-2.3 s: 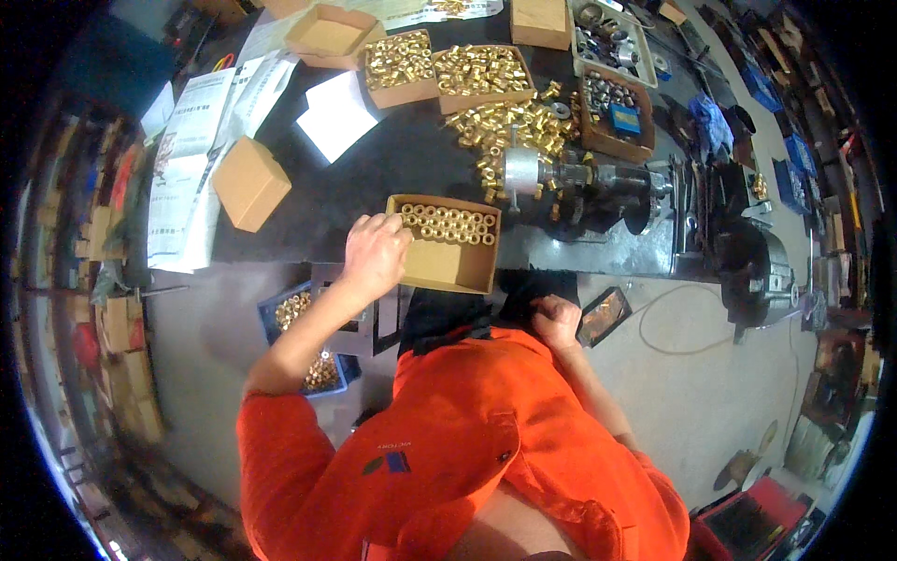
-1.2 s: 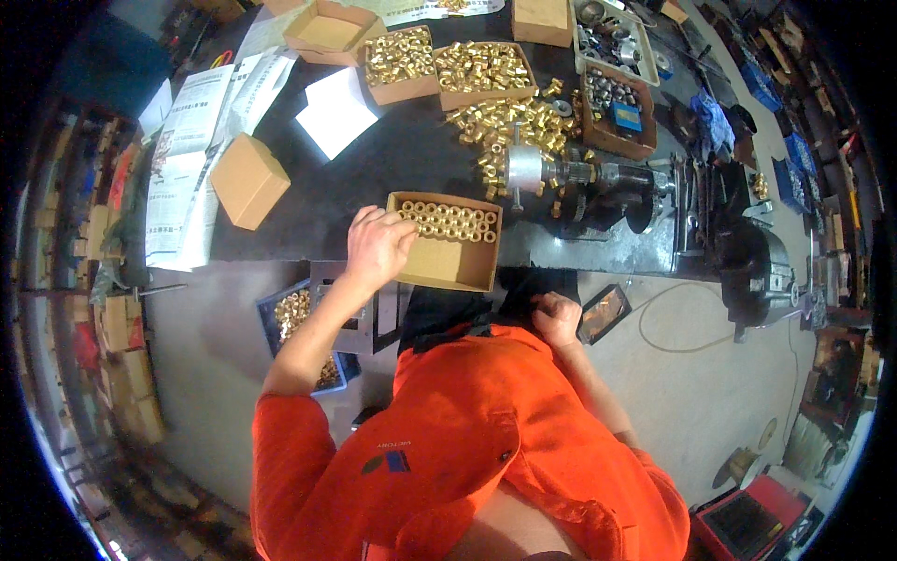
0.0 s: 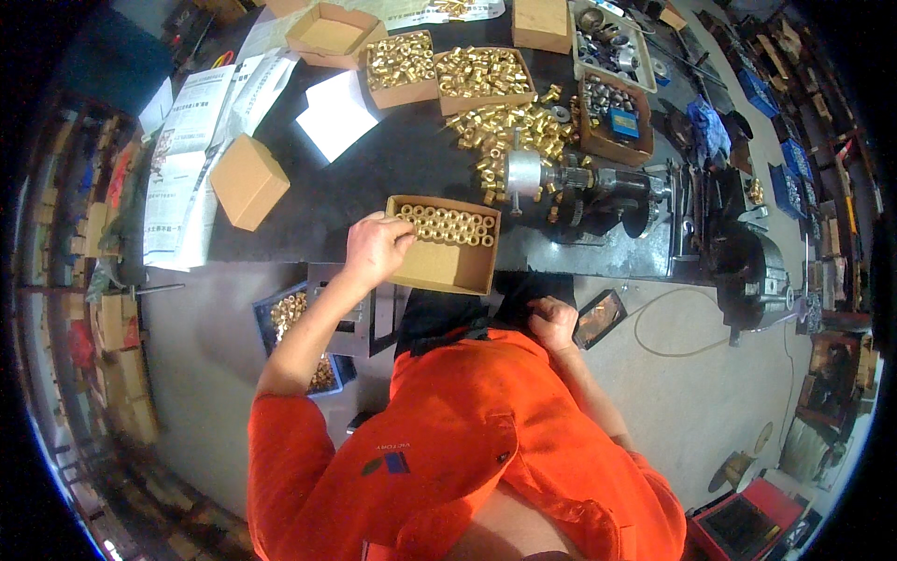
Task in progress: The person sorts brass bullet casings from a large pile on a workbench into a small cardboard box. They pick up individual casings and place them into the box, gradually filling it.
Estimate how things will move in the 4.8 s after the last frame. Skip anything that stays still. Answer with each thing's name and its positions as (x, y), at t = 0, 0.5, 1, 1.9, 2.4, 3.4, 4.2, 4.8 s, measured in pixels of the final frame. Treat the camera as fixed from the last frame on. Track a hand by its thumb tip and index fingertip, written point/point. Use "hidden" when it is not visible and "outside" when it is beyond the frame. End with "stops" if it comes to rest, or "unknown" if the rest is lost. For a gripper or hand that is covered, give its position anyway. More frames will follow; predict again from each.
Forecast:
brass casing: hidden hidden hidden (424, 172) (388, 205) (403, 235) hidden hidden
brass casing: hidden hidden hidden hidden hidden hidden (479, 184) (420, 162)
left hand: (412, 240)/(408, 231) (404, 233)/(407, 214) (495, 177)/(491, 170) (418, 173)/(416, 169) (377, 212)/(375, 204) (399, 239)/(400, 235) (476, 192)/(472, 180) (411, 174)/(411, 160)

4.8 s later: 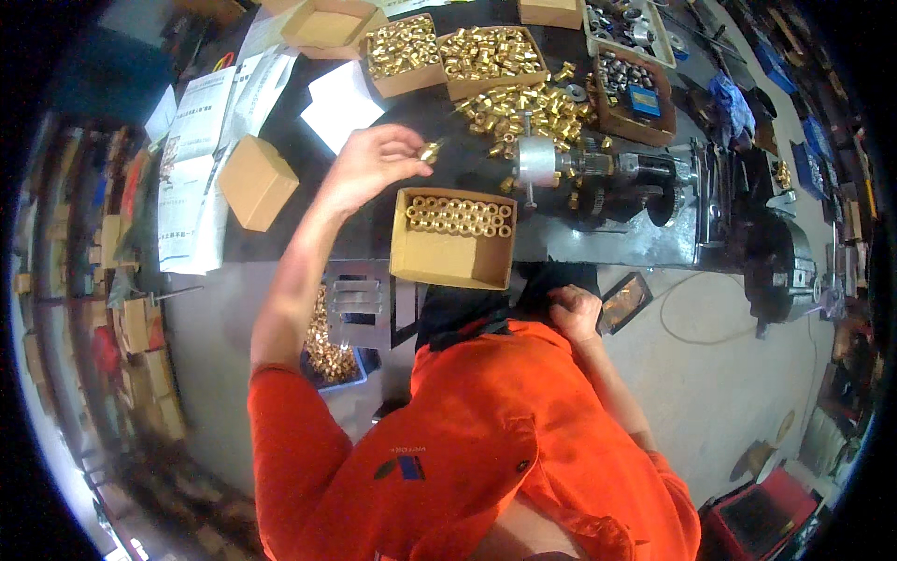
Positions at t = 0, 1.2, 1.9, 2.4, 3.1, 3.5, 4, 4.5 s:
brass casing: (429, 151) (413, 230) (412, 234) (413, 228) hidden hidden hidden hidden
brass casing: hidden hidden hidden hidden hidden (478, 156) (416, 229) (427, 233)
left hand: (420, 165)/(419, 149) (409, 240)/(401, 232) (407, 242)/(407, 236) (410, 240)/(406, 232) (500, 189)/(495, 175) (464, 163)/(470, 152) (410, 239)/(411, 220) (419, 239)/(416, 234)

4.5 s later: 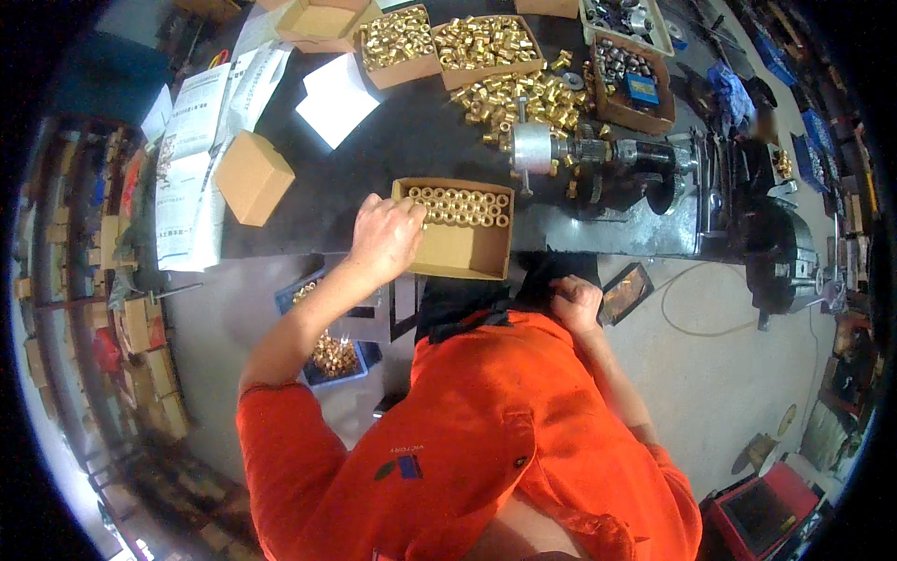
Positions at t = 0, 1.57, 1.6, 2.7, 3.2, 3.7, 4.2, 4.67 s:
left hand: (416, 230)/(412, 225) (522, 183)/(534, 170) (524, 184)/(535, 171) (426, 241)/(426, 235) (430, 235)/(422, 235) (429, 234)/(419, 234) (472, 148)/(467, 142) (497, 162)/(495, 155)

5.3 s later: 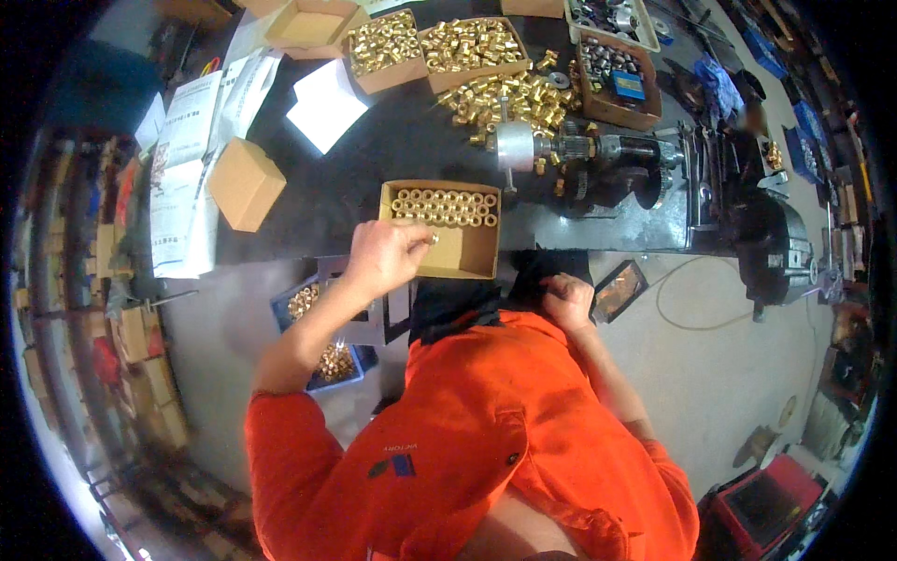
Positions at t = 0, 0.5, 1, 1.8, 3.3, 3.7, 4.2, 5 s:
left hand: (423, 245)/(426, 238) (430, 238)/(427, 230) (428, 236)/(425, 230) (523, 172)/(519, 153) (443, 236)/(438, 233) (450, 228)/(438, 222) (511, 155)/(518, 144) (510, 134)/(510, 138)

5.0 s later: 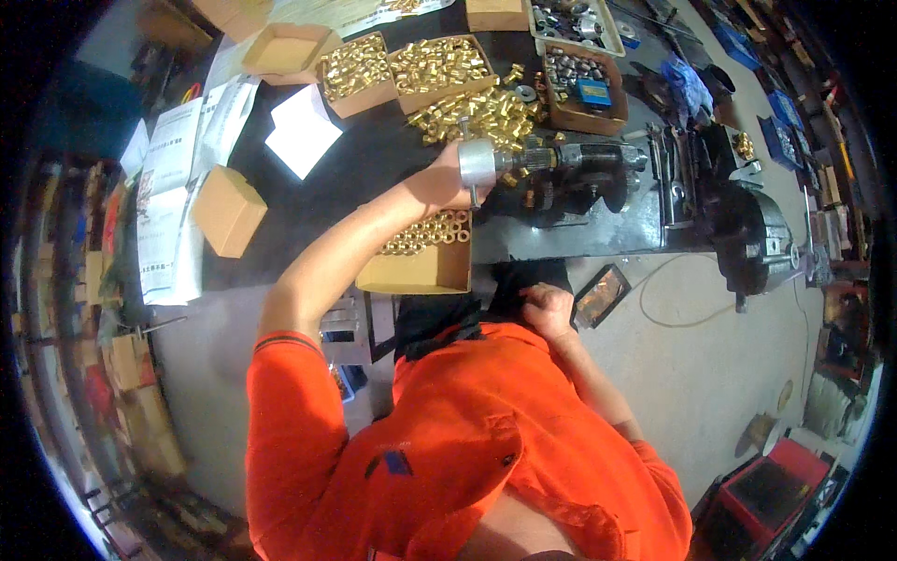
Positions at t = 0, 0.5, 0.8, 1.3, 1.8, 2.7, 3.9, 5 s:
open cardboard box with rows of brass casings: (415, 250) (415, 250) (415, 250) (415, 250) (415, 250) (415, 250) (402, 234) (396, 232)
brass casing: hidden (406, 210) (437, 254) (435, 248) hidden hidden hidden hidden
brass casing: hidden hidden hidden hidden hidden (518, 175) (429, 238) (428, 226)
left hand: (482, 149)/(483, 154) (401, 215)/(400, 207) (432, 262)/(434, 254) (432, 255)/(430, 251) (437, 239)/(434, 229) (513, 182)/(500, 177) (422, 246)/(423, 236) (428, 240)/(420, 236)
right hand: (527, 305)/(524, 295) (528, 306)/(526, 295) (529, 305)/(527, 294) (528, 308)/(527, 296) (529, 304)/(526, 293) (527, 306)/(526, 294) (458, 308)/(436, 281) (499, 322)/(490, 293)

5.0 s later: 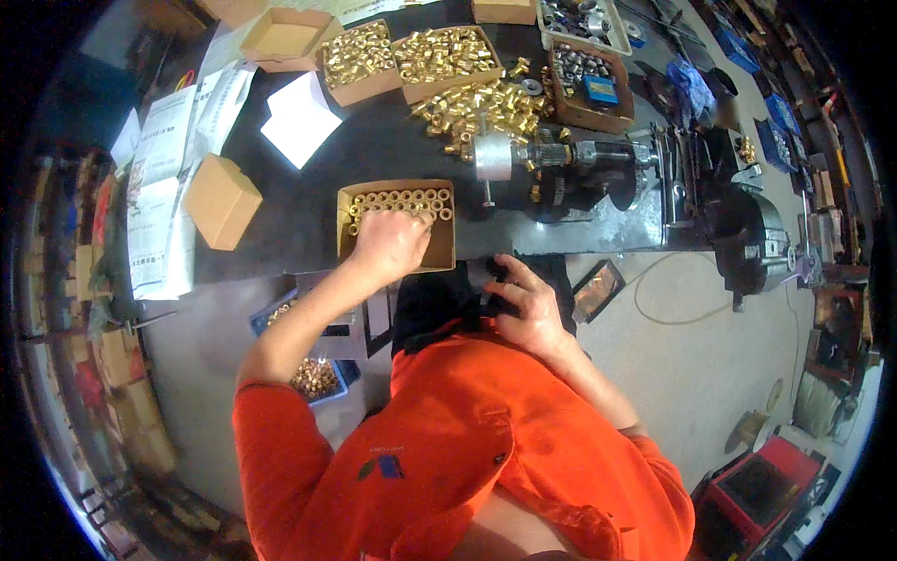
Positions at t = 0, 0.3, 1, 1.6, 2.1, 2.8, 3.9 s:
brass casing: hidden hidden hidden (505, 305) (492, 298) (441, 224) (441, 224)
left hand: (427, 235)/(419, 230) (480, 231)/(476, 223) (524, 240)/(517, 226) (500, 305)/(502, 314) (485, 305)/(482, 299) (439, 235)/(435, 229) (412, 127)/(413, 120)
right hand: (500, 317)/(491, 288) (507, 323)/(503, 295) (522, 324)/(516, 304) (513, 339)/(498, 316) (498, 336)/(485, 306) (517, 330)/(507, 305) (533, 301)/(532, 285)

